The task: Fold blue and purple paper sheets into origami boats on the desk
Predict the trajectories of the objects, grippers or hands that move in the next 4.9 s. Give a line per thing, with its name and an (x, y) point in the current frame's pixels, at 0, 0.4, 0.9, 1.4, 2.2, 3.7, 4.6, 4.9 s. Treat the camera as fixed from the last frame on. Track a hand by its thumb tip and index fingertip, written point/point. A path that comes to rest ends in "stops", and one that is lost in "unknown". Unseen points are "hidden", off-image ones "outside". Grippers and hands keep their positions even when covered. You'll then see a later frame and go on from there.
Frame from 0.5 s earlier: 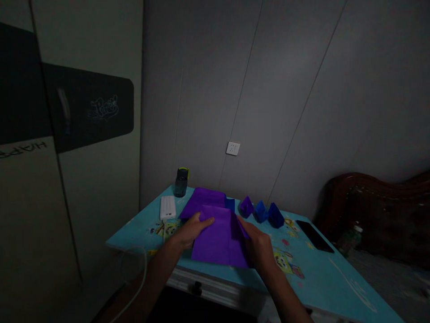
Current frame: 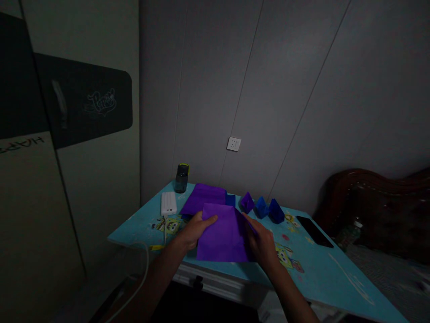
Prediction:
purple origami paper sheet: (224, 234) (238, 227) (241, 208) (216, 221) (229, 237) (262, 254) stops
left hand: (219, 217)/(219, 213) (216, 210)/(210, 198) (232, 211)/(232, 205) (213, 207)/(214, 204) (222, 223)/(227, 222) (259, 253)/(267, 241) (270, 254)/(270, 244) (270, 254)/(270, 245)
right hand: (249, 229)/(241, 217) (258, 219)/(256, 220) (237, 246)/(229, 227) (237, 228)/(233, 213) (240, 221)/(238, 219) (273, 263)/(265, 248) (280, 273)/(274, 264) (281, 264)/(281, 271)

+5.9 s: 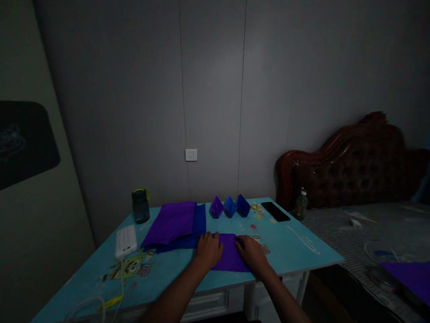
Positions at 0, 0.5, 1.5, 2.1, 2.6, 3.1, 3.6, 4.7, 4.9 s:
left hand: (223, 243)/(219, 234) (220, 230)/(220, 224) (218, 254)/(233, 243) (226, 248)/(235, 239) (228, 257)/(236, 244) (230, 265)/(239, 253) (232, 266)/(239, 256) (233, 274)/(239, 251) (233, 275)/(238, 251)
right hand: (237, 242)/(236, 238) (236, 241)/(234, 242) (239, 236)/(235, 235) (237, 240)/(232, 238) (237, 239)/(234, 241) (237, 239)/(232, 237) (235, 244)/(228, 238) (244, 269)/(237, 251) (244, 270)/(238, 251)

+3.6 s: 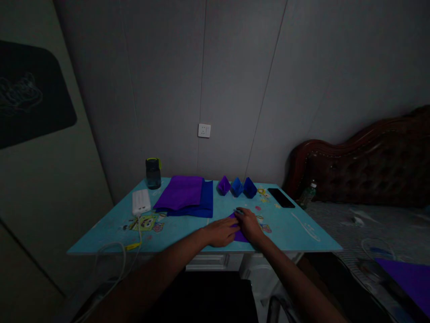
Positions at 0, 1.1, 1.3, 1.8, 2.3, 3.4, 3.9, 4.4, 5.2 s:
purple origami paper sheet: (238, 230) (239, 227) (238, 228) (238, 227) (231, 228) (216, 227) stops
left hand: (236, 237)/(242, 230) (236, 243)/(243, 226) (236, 244)/(242, 226) (237, 235)/(240, 229) (223, 241)/(227, 232) (215, 240)/(209, 237) (214, 230)/(215, 230) (221, 227)/(221, 228) (214, 232)/(213, 227)
right hand: (239, 220)/(233, 214) (246, 241)/(241, 226) (246, 242)/(242, 225) (247, 234)/(241, 229) (246, 238)/(236, 227) (224, 229)/(213, 216) (225, 232)/(219, 228) (226, 227)/(224, 231) (227, 225)/(230, 230)

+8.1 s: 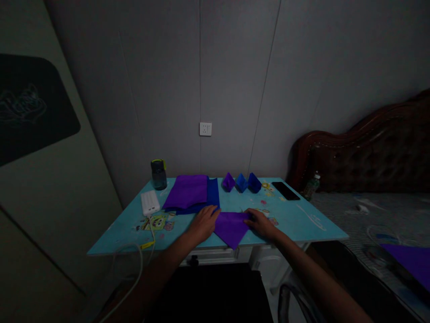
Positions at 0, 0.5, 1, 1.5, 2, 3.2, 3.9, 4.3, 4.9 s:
purple origami paper sheet: (232, 227) (233, 232) (233, 233) (233, 233) (235, 238) (208, 192) (205, 198) (207, 198) (212, 197)
left hand: (214, 223)/(221, 213) (218, 224)/(223, 223) (224, 236)/(227, 227) (227, 256)/(231, 227) (224, 248)/(232, 234) (210, 198)/(209, 193) (209, 197)/(208, 189) (213, 204)/(215, 199) (214, 204)/(216, 200)
right hand: (245, 221)/(244, 218) (247, 224)/(243, 224) (249, 235)/(239, 226) (241, 250)/(235, 229) (245, 238)/(239, 234) (211, 190)/(214, 177) (216, 202)/(210, 188) (219, 190)/(217, 177) (227, 188)/(225, 190)

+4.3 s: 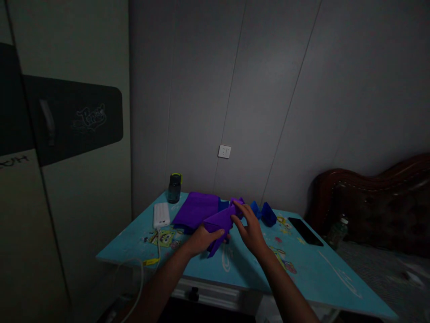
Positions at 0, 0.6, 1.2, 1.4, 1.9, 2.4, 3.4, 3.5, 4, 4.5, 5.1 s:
purple origami paper sheet: (221, 223) (226, 222) (233, 209) (232, 216) (226, 194) (227, 179) (228, 175) (227, 177) (228, 176) (231, 177) (228, 174)
left hand: (226, 230)/(228, 226) (227, 230)/(229, 226) (217, 212)/(216, 209) (214, 210)/(214, 211) (210, 189)/(210, 188) (212, 171)/(209, 171) (214, 174)/(210, 172) (213, 175)/(211, 176) (217, 178)/(215, 174) (213, 184)/(218, 178) (211, 182)/(214, 180)
right hand: (234, 216)/(234, 202) (243, 216)/(240, 217) (253, 218)/(249, 219) (246, 222)/(242, 222) (241, 204)/(241, 204) (242, 188)/(243, 188) (241, 179)/(240, 181) (240, 182)/(240, 181) (243, 184)/(241, 179) (246, 183)/(244, 177) (243, 180)/(241, 173)

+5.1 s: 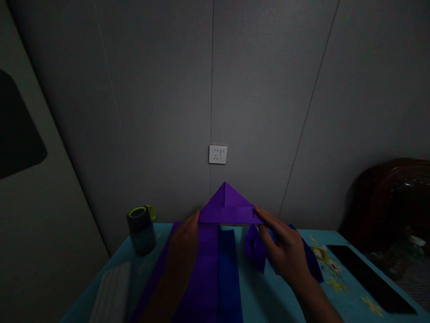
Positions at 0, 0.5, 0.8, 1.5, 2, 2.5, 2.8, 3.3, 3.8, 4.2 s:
purple origami paper sheet: (226, 207) (224, 212) (216, 213) (232, 230) (221, 229) (232, 239) (255, 279) outside outside outside
left hand: (196, 226)/(203, 215) (227, 233)/(230, 230) (228, 233)/(232, 230) (241, 248)/(241, 241) (232, 246)/(235, 254) (245, 260)/(245, 241) (245, 307)/(249, 274) outside/(243, 318) outside outside
right hand: (261, 226)/(253, 210) (246, 244)/(234, 231) (233, 247)/(223, 230) (249, 224)/(241, 212) (238, 226)/(225, 239) (246, 244)/(234, 233) outside/(258, 269) outside outside outside/(261, 318)

